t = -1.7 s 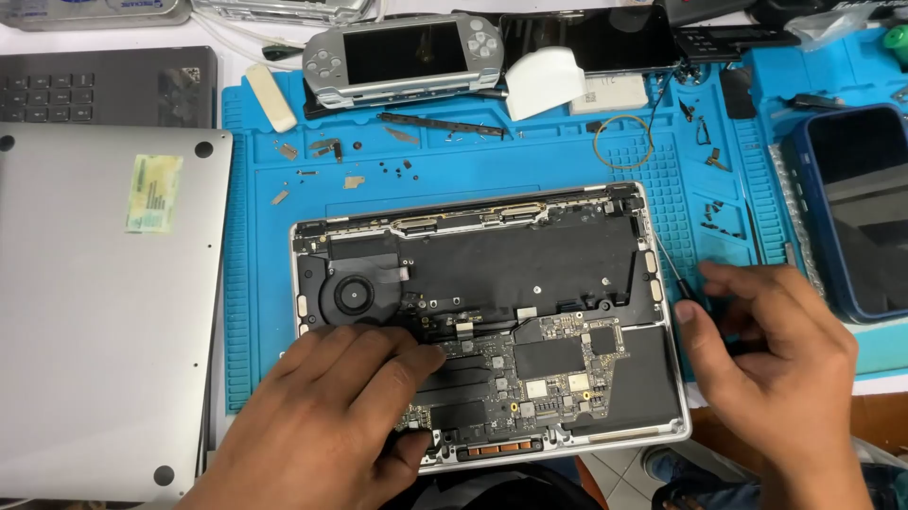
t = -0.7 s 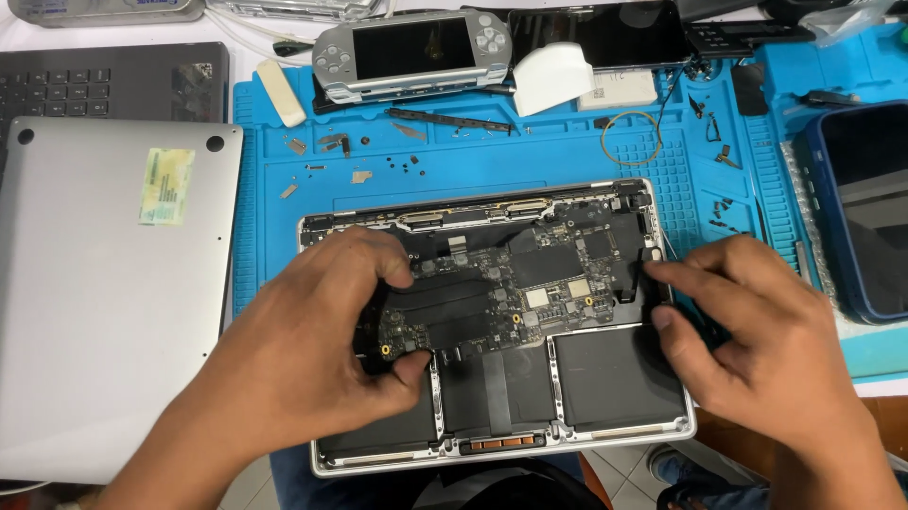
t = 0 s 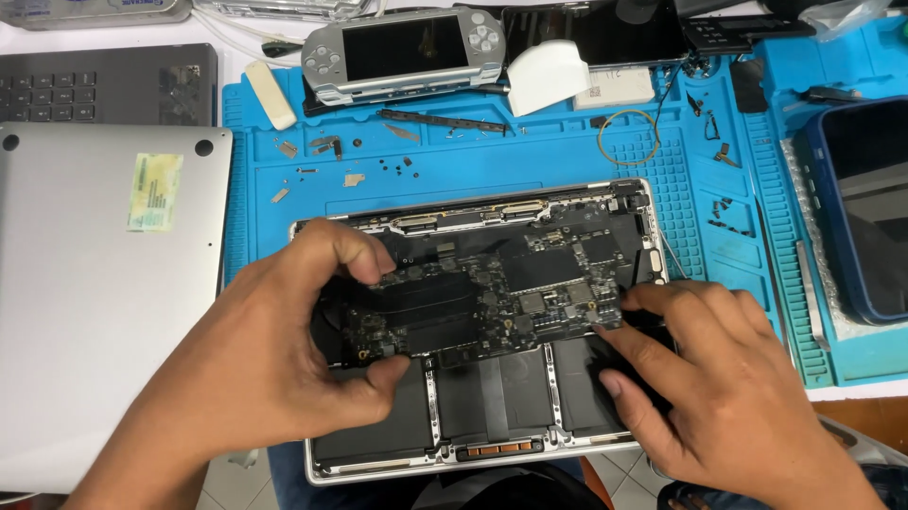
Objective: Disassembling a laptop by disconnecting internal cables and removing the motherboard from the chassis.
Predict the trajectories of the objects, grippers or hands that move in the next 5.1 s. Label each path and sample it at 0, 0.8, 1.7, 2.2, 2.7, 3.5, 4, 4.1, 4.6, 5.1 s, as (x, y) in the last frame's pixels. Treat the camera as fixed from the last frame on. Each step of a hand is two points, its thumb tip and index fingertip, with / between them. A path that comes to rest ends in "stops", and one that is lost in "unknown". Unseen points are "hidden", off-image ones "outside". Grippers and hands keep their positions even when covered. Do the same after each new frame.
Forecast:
black laptop motherboard: (480, 297) (505, 280) (518, 279) (518, 272) stops
left hand: (393, 371)/(368, 283) (426, 346)/(409, 268) (442, 348)/(429, 271) (443, 339)/(427, 262) (442, 340)/(426, 264) (443, 335)/(425, 262) (445, 341)/(430, 268) stops
right hand: (609, 376)/(604, 331) (564, 397)/(572, 334) (563, 405)/(572, 348) (561, 406)/(571, 350) (559, 408)/(571, 349) (563, 413)/(572, 348) (559, 409)/(575, 353) stops

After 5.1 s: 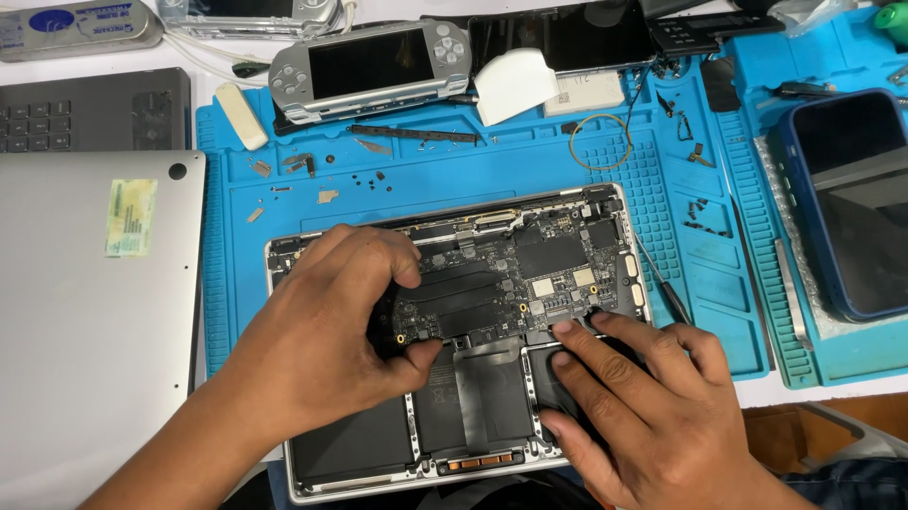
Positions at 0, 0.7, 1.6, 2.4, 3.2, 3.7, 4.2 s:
thin black-handled screwdriver: (672, 300) (672, 300) (672, 300) (672, 300) (684, 298) (699, 300) (574, 343)
left hand: (425, 355)/(404, 289) (426, 351)/(402, 282) (423, 341)/(407, 279) (424, 337)/(407, 278) (425, 332)/(416, 275) stops
right hand: (540, 417)/(555, 366) (539, 418)/(554, 367) (542, 419)/(557, 367) (567, 407)/(559, 369) (678, 318)/(696, 289) (718, 329)/(707, 298) (603, 375)/(582, 339)

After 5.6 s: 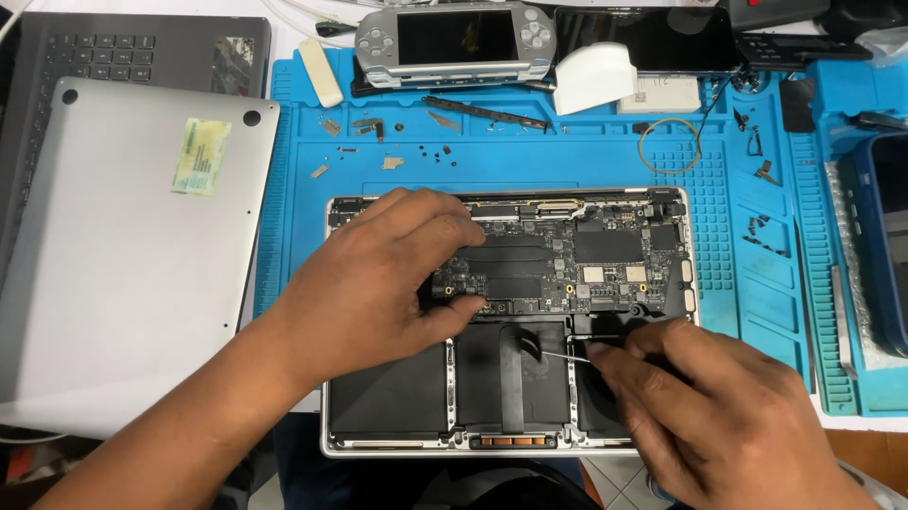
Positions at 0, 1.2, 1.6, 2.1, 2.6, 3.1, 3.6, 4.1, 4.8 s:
thin black-handled screwdriver: (593, 363) (595, 354) (534, 347) (557, 280) (489, 323) (474, 316) (468, 315) (485, 312) (578, 282)
left hand: (478, 303)/(479, 241) (463, 286)/(463, 313) (442, 284)/(467, 277) (407, 366)/(406, 304) (413, 356)/(424, 278) (404, 346)/(428, 269) (400, 343)/(429, 269) (424, 351)/(424, 273) (429, 351)/(423, 298)
right hand: (624, 390)/(598, 355) (612, 381)/(582, 329) (564, 387)/(535, 342) (597, 304)/(560, 266) (535, 361)/(498, 321) (513, 347)/(481, 308) (515, 345)/(478, 312) (523, 347)/(496, 311) (575, 326)/(563, 260)

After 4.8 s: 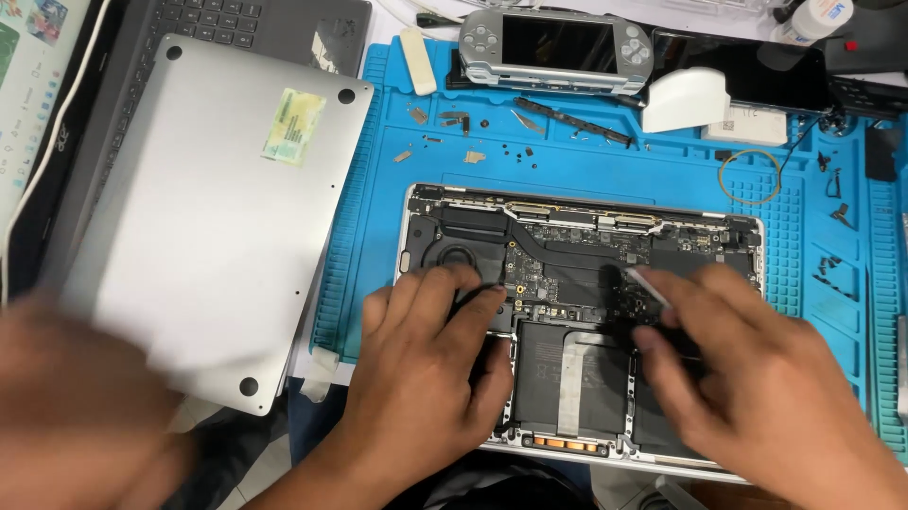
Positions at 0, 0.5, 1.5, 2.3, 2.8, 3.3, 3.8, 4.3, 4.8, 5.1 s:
black laptop motherboard: (613, 272) (613, 272) (588, 277) (569, 253) (567, 258) (603, 269) stops
thin black-handled screwdriver: (660, 299) (592, 299) (579, 274) (535, 288) (543, 294) (563, 285) (577, 241) (517, 215) (517, 201) (511, 204)
left hand: (504, 346)/(502, 293) (507, 346)/(502, 288) (443, 293)/(433, 228) (432, 250)/(439, 207) (446, 223)/(432, 226) (479, 293)/(463, 256) (534, 398)/(504, 274) (517, 400)/(513, 272) stops
right hand: (649, 342)/(644, 275) (594, 324)/(587, 287) (584, 296)/(562, 250) (539, 302)/(520, 266) (551, 301)/(524, 271) (619, 334)/(558, 271) (607, 262)/(566, 234) (537, 193)/(562, 205) (524, 225)/(514, 212) (518, 232)/(509, 226)

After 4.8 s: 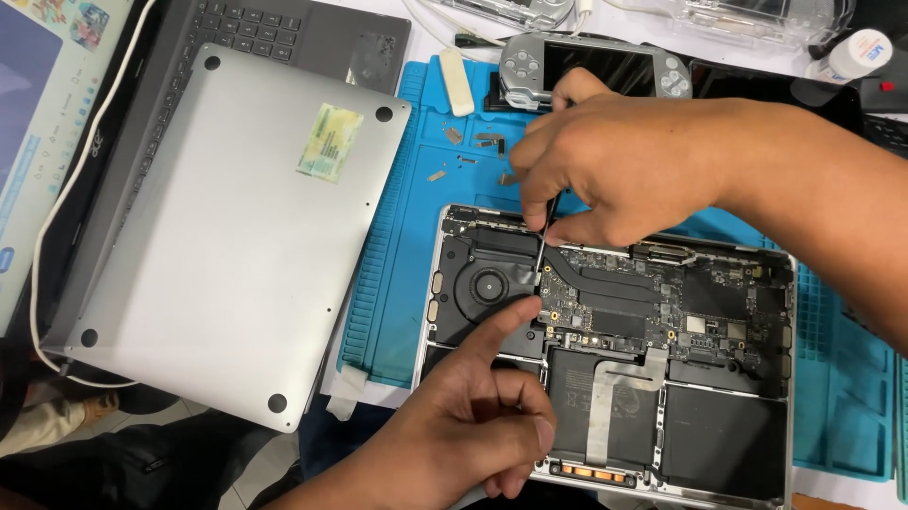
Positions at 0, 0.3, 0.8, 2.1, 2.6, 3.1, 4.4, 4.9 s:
thin black-handled screwdriver: (548, 227) (542, 230) (576, 199) (588, 356) (657, 341) (638, 286) (772, 447) (784, 445)
left hand: (551, 431)/(543, 302) (548, 437)/(543, 303) (565, 438)/(537, 302) (535, 367)/(533, 294) (538, 359)/(548, 312) (542, 367)/(545, 308) (549, 379)/(563, 315) (540, 381)/(554, 308)
right hand: (554, 251)/(544, 237) (548, 258)/(538, 250) (598, 215)/(587, 204) (634, 395)/(592, 352) (661, 357)/(647, 313) (624, 309)/(632, 272) (747, 437)/(763, 353) (742, 426)/(750, 372)

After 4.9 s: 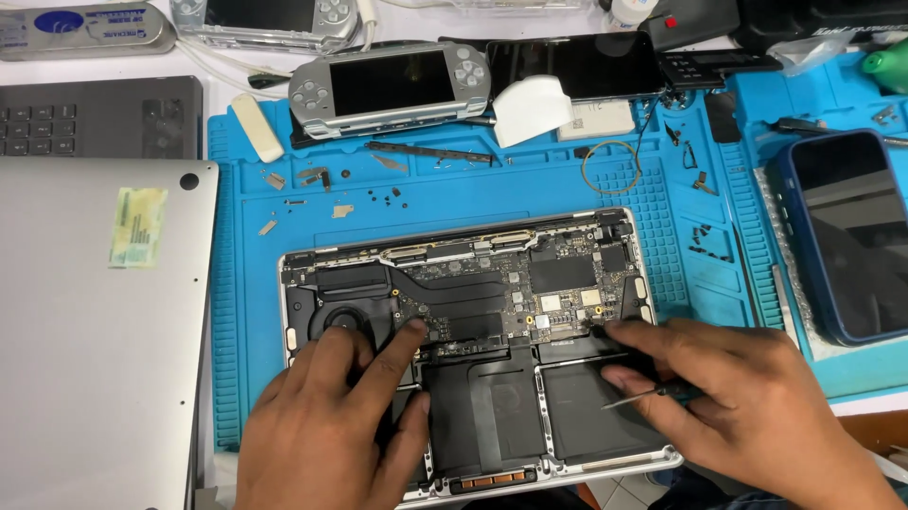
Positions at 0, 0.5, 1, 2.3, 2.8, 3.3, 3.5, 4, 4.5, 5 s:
thin black-handled screwdriver: (658, 392) (647, 350) (640, 346) (612, 334) (604, 332) (605, 339) (641, 332) (646, 343) (631, 336) (621, 326)
left hand: (422, 401)/(415, 324) (389, 345)/(373, 306) (361, 425)/(393, 330) (345, 421)/(394, 327) (343, 418)/(393, 325) (358, 412)/(394, 328) (372, 408)/(390, 329) (474, 360)/(478, 316) (457, 351)/(467, 309) (456, 346)/(472, 311)
right hand: (622, 384)/(616, 329) (676, 376)/(644, 337) (683, 402)/(647, 342) (652, 347)/(622, 335) (644, 346)/(613, 331) (640, 348)/(613, 338) (681, 348)/(656, 337) (686, 376)/(660, 342) (711, 403)/(644, 338) (686, 368)/(636, 326)

